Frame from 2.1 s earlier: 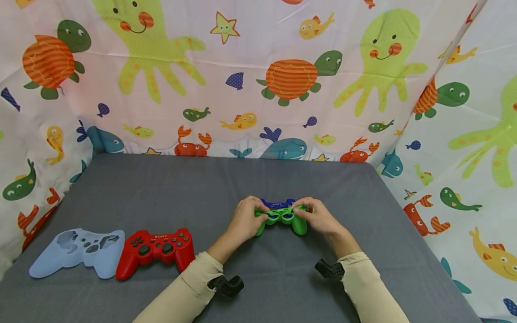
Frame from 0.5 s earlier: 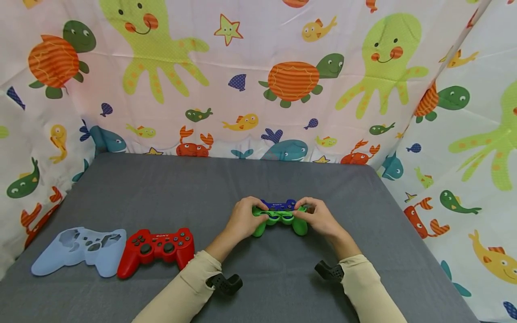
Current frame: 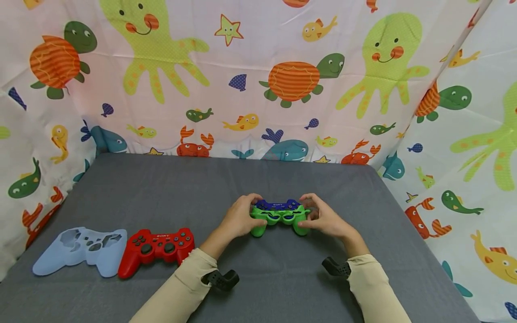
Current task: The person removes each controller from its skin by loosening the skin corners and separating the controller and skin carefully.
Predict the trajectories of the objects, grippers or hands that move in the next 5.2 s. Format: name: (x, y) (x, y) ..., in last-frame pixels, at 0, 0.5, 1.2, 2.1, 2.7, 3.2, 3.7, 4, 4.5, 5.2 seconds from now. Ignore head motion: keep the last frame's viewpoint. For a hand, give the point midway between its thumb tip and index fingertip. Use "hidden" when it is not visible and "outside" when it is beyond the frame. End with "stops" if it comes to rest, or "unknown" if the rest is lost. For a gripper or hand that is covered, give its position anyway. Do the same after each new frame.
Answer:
dark blue game controller: (279, 207) (278, 204) (282, 197) (281, 199) stops
green silicone controller skin: (279, 216) (279, 213) (283, 201) stops

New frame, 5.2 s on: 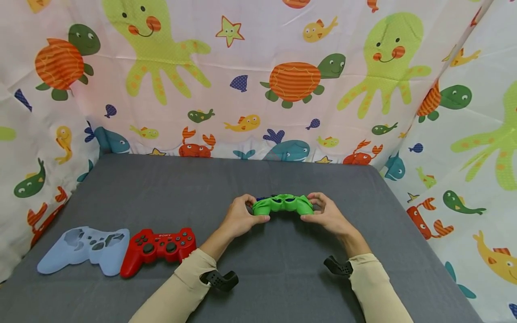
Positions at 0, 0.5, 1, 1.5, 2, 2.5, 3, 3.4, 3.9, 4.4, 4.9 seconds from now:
left hand: (265, 211) (265, 210) (264, 209) (261, 201) (262, 205) (265, 208) (264, 209) (263, 209) (264, 210) (261, 208) (261, 202)

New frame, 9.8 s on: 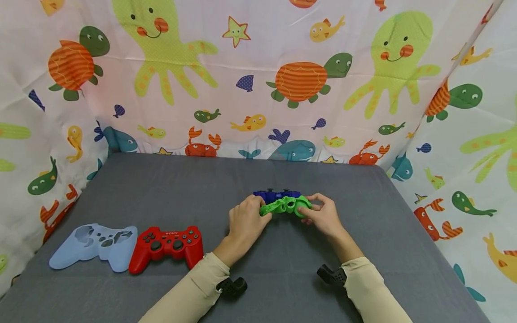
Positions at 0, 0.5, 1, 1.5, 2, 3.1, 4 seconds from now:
green silicone controller skin: (286, 205) (291, 209) (288, 213) (287, 215) (287, 215) (288, 215) (293, 216)
left hand: (271, 211) (281, 210) (275, 203) (262, 193) (264, 199) stops
right hand: (302, 204) (303, 204) (303, 205) (303, 205) (303, 205) (305, 211) (308, 214)

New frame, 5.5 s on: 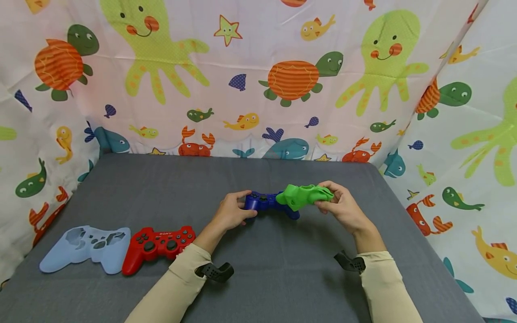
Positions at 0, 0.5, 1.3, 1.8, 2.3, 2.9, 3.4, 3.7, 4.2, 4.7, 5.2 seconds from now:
dark blue game controller: (271, 201) (265, 198) (255, 198) stops
green silicone controller skin: (304, 196) (308, 193) (303, 198) (295, 204) (291, 207) (284, 196) (281, 195) (281, 198) (281, 198) (282, 199) (285, 195)
left hand: (256, 200) (251, 196) (243, 194) (251, 188) (275, 204) (263, 200) (259, 199) (259, 200) (264, 194) (262, 196) (267, 191)
right hand: (316, 198) (319, 196) (314, 199) (307, 205) (303, 206) (304, 190) (304, 191) (305, 200) (303, 195) (306, 191) (306, 187)

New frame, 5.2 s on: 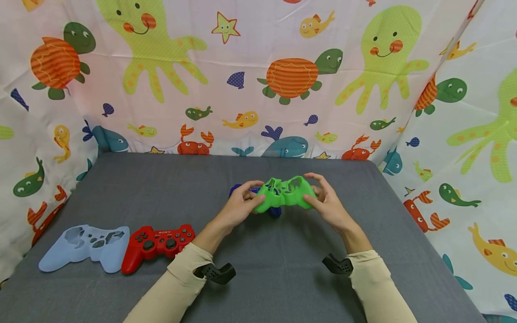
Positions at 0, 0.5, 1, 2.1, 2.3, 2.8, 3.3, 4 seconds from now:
green silicone controller skin: (284, 193) (285, 194) (283, 195) (279, 200) (280, 199) (283, 195) (286, 197) (297, 202)
left hand: (266, 189) (264, 191) (264, 184) (261, 197) (261, 199) (268, 187) (269, 193) (280, 198)
right hand: (305, 185) (306, 187) (306, 190) (299, 191) (300, 191) (304, 188) (306, 189) (315, 195)

